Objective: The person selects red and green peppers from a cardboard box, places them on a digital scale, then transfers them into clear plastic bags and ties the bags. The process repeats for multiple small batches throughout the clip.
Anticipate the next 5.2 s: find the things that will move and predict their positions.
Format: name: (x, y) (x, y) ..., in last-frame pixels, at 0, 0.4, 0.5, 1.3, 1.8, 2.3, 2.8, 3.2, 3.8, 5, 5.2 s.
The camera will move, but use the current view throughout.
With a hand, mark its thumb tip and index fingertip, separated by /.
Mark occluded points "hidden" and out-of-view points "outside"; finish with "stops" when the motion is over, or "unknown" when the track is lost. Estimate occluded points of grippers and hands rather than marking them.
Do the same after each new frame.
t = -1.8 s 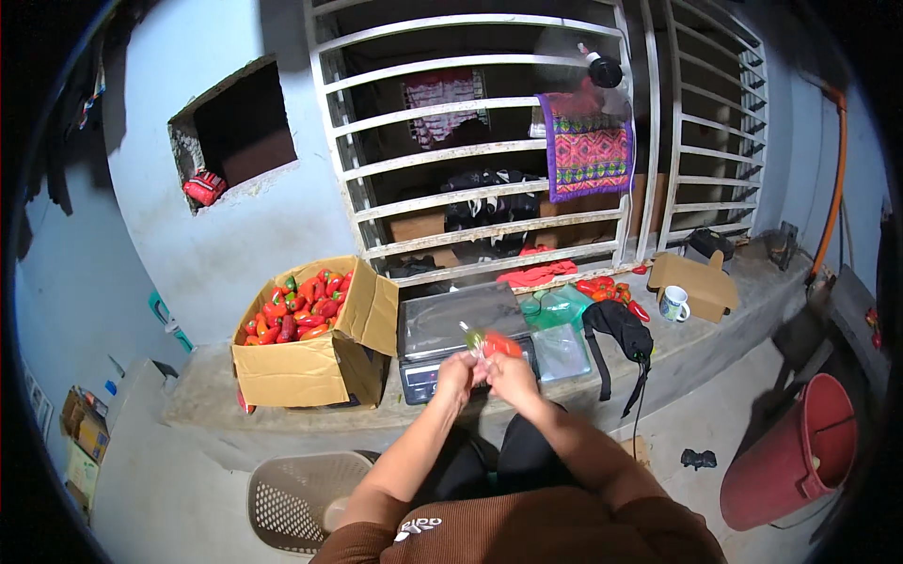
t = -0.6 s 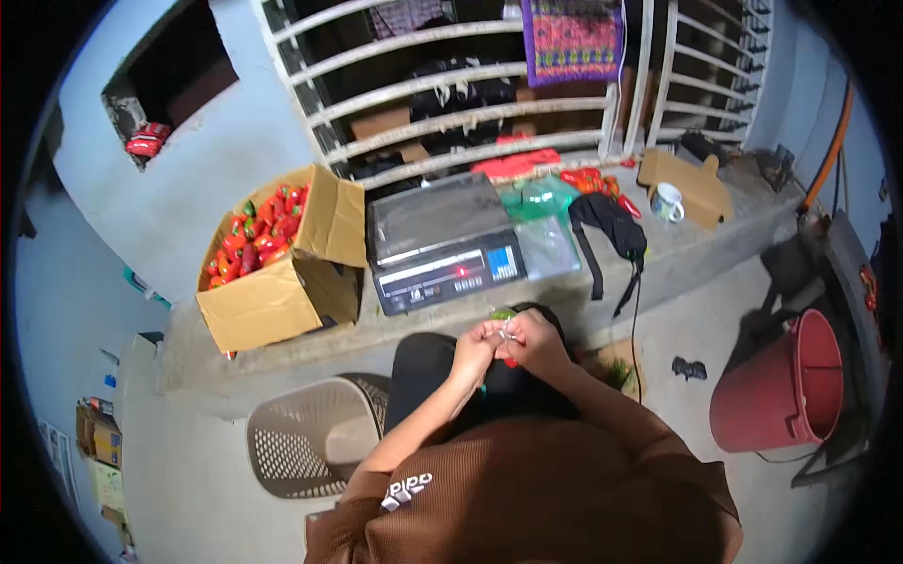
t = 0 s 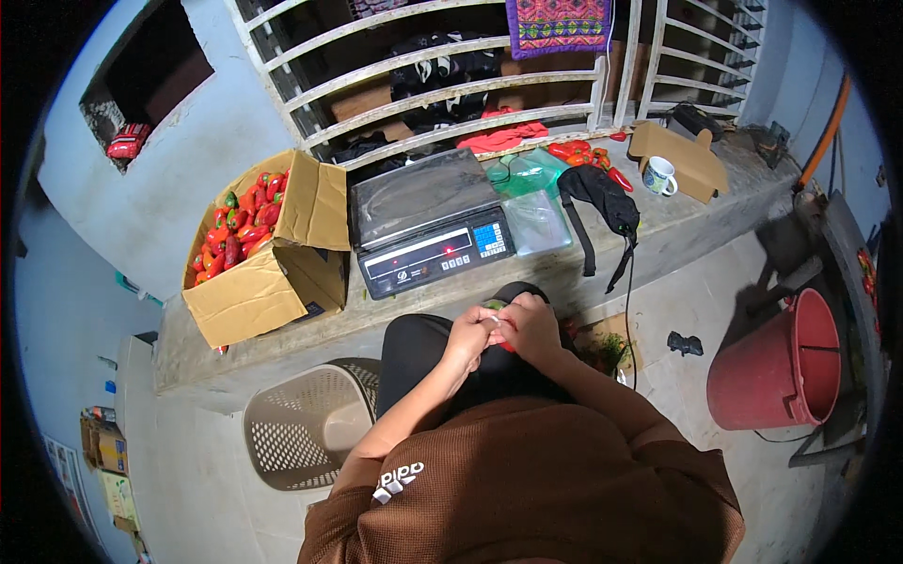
clear plastic bag of peppers: (498, 326) (503, 327) (502, 330) (508, 326) (522, 325) (520, 323) (525, 323) (532, 322) (325, 417) (359, 435) (359, 435)
left hand: (496, 318)/(499, 316) (501, 314)/(505, 316) (501, 314)/(505, 317) (507, 305)/(510, 310) (509, 305)/(514, 308) (514, 303)/(518, 308) (515, 303)/(519, 309) (523, 305)/(524, 307) (311, 404)/(321, 400) (244, 254)/(216, 246) (243, 259)/(216, 245)
right hand: (501, 323)/(506, 318) (506, 316)/(512, 311) (506, 316)/(512, 311) (517, 313)/(521, 311) (527, 303)/(528, 308) (525, 303)/(524, 302) (529, 297)/(526, 297) (532, 296)/(531, 300) (530, 284)/(532, 286) (551, 274)/(557, 258) (522, 260)/(532, 242)

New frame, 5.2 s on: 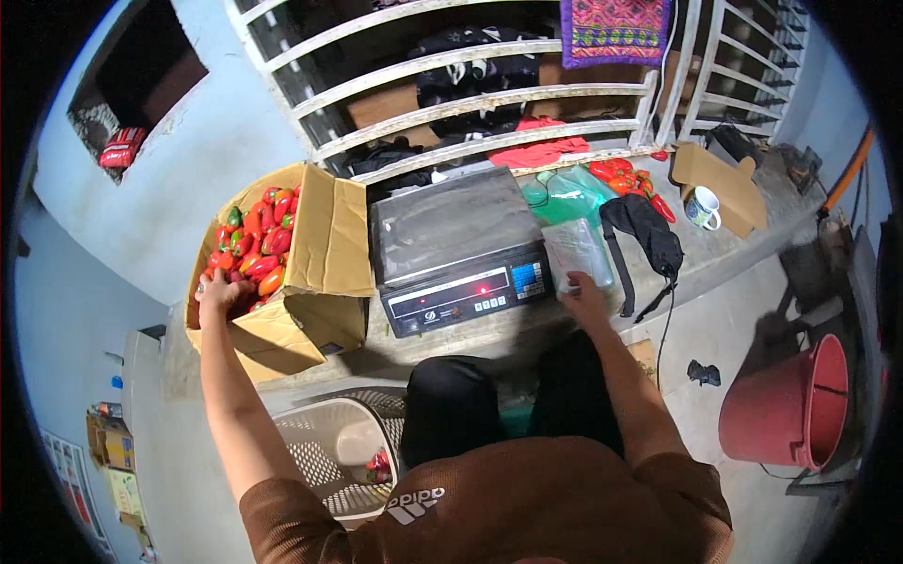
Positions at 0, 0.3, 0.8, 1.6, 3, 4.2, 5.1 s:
plump dark red pepper: hidden hidden (194, 268) (466, 212) (465, 223) (464, 312) (443, 349)
left hand: (250, 287)/(220, 269) (240, 288)/(214, 271) (208, 265)/(195, 264) (463, 239)/(450, 201) (437, 276)/(410, 243) (459, 309)/(462, 291) (432, 343)/(446, 340)
right hand: (559, 298)/(570, 277) (538, 290)/(550, 271) (540, 283)/(550, 275) (553, 279)/(558, 268) (562, 274)/(570, 266) (490, 295)/(462, 312) (472, 218)/(468, 205)

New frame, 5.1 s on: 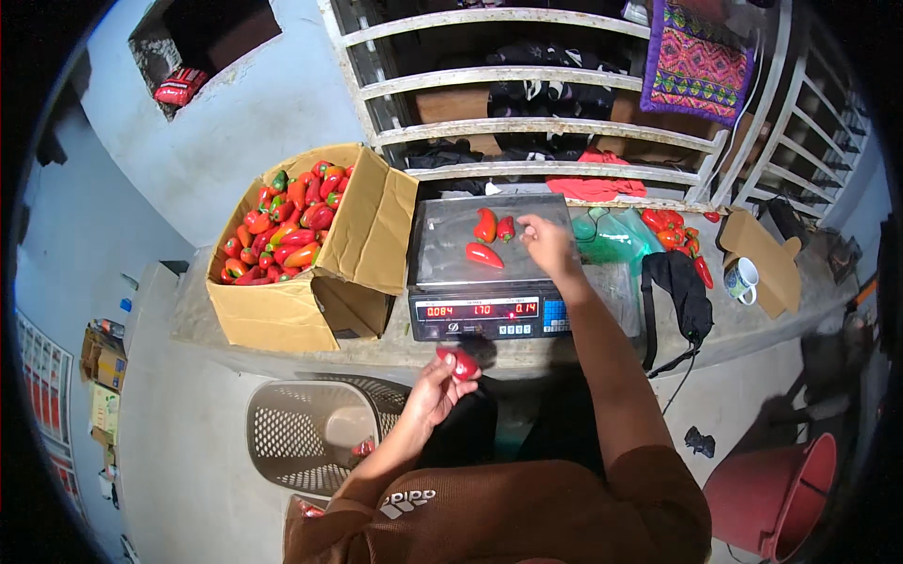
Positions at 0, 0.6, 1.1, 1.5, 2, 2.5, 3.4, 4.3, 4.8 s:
plump dark red pepper: (459, 364) (455, 367) (440, 325) (438, 349) (425, 350) (443, 337) (493, 233) (503, 244) (503, 244)
small red pepper with green stem: (505, 228) (509, 247) (457, 308) (459, 309) (477, 330) (529, 343) hidden hidden hidden
left hand: (449, 355)/(463, 354) (456, 347)/(454, 324) (452, 316)/(450, 292) (448, 321)/(449, 309) (393, 312)/(439, 311) (423, 317)/(441, 308) (508, 249)/(510, 221) (258, 227)/(256, 221) (282, 220)/(267, 215)
right hand: (518, 240)/(516, 225) (531, 240)/(517, 231) (480, 307)/(474, 313) (458, 322)/(462, 294) (481, 315)/(471, 305) (527, 315)/(524, 302) (487, 418)/(485, 404) (520, 423)/(513, 415) (469, 368)/(463, 363)

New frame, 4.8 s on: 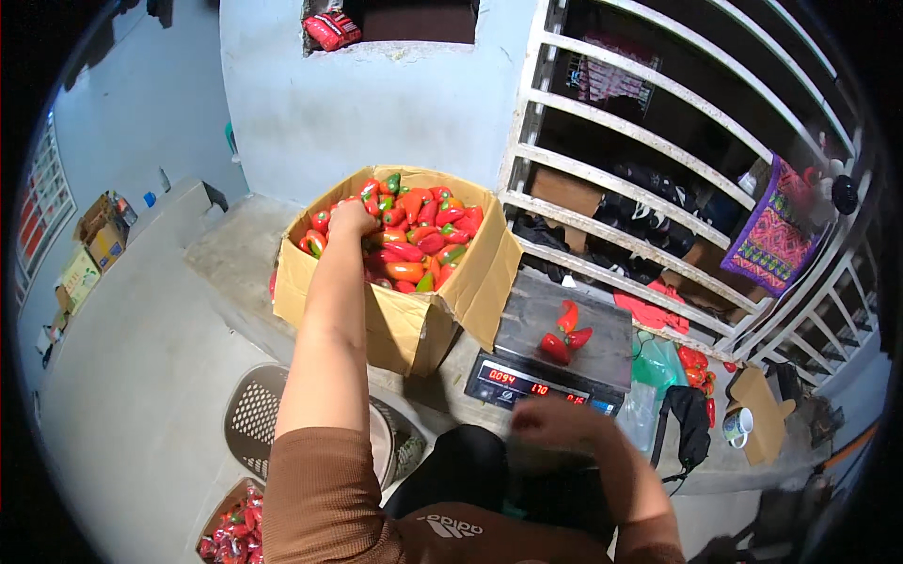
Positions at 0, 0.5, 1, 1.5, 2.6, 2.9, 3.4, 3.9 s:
slender orange-red pepper: hidden (409, 210) (626, 327) (593, 350) (597, 352) (597, 344) (508, 231) hidden
left hand: (378, 220)/(362, 206) (402, 198)/(415, 212) (402, 193)/(410, 196) (395, 201)/(397, 206) (344, 189)/(345, 194) (388, 206)/(387, 199) (410, 174)/(408, 171) (383, 157)/(381, 160)
right hand: (525, 437)/(518, 430) (420, 220)/(421, 188) (624, 332)/(632, 324) (590, 358)/(616, 340) (588, 358)/(604, 345) (592, 350)/(610, 342) (535, 214)/(532, 212) (457, 229)/(454, 207)

